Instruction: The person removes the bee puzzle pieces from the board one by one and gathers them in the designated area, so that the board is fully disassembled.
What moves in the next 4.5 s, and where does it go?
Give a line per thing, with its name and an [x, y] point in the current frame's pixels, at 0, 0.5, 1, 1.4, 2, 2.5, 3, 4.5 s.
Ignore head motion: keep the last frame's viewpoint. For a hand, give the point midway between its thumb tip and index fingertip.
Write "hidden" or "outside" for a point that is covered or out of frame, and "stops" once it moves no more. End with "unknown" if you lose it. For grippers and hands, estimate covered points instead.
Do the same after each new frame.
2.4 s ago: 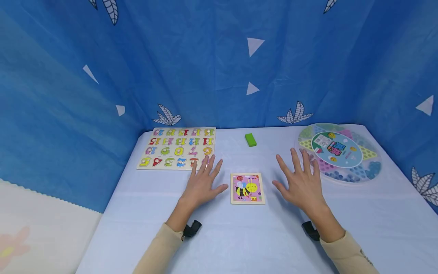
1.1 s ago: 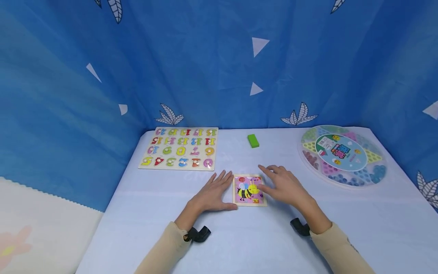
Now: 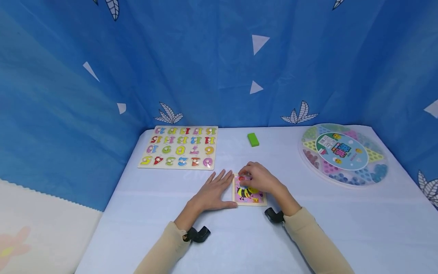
pink puzzle piece with red flower: [242, 180] [242, 179] [242, 179] [242, 180] [242, 180] [242, 178] [242, 179] [268, 179]
right hand: [239, 182] [238, 184] [238, 184] [239, 183] [238, 182] [238, 182] [239, 183] [270, 181]

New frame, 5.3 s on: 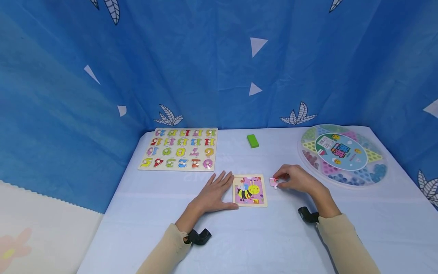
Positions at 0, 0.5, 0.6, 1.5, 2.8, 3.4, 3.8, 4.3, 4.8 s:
right hand: [276, 184] [277, 184] [277, 184] [261, 181] [250, 183] stops

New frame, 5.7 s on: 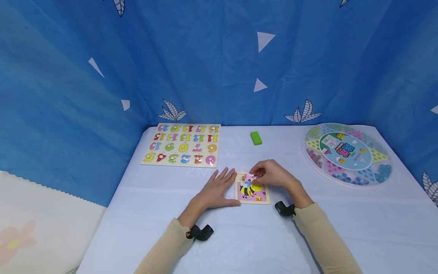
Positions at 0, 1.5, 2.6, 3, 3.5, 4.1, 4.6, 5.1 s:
pink puzzle piece with heart and wing tip: [249, 177] [280, 178] [291, 179] [292, 180] [292, 180] [292, 181] hidden hidden
right hand: [251, 181] [283, 182] [295, 181] [294, 182] [295, 182] [294, 181] [284, 180] [265, 178]

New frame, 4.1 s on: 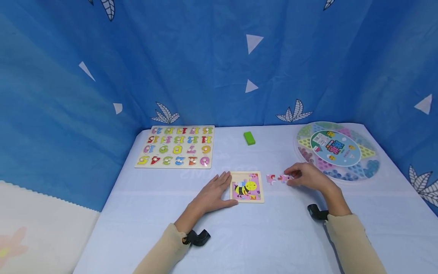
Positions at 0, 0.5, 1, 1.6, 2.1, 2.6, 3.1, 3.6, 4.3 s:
right hand: [286, 179] [277, 178] [258, 177] [254, 180] stops

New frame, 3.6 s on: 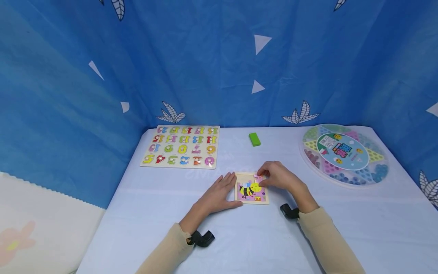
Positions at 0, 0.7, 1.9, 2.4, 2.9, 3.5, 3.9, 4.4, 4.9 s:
pink puzzle piece with bee antennae: [259, 179] [260, 179] [263, 181] [275, 181] [292, 179] [303, 183] stops
right hand: [258, 182] [261, 181] [264, 184] [275, 183] [293, 180] [305, 185] stops

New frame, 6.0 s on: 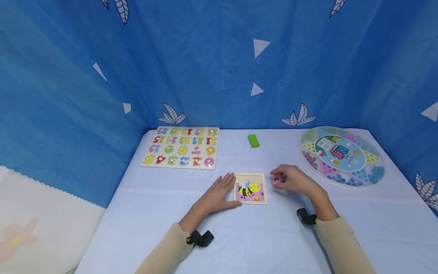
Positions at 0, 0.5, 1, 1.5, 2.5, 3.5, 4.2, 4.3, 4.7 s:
right hand: [272, 182] [257, 186] [246, 188] [240, 190] [239, 190] [239, 190] [240, 189] [241, 189] [245, 188]

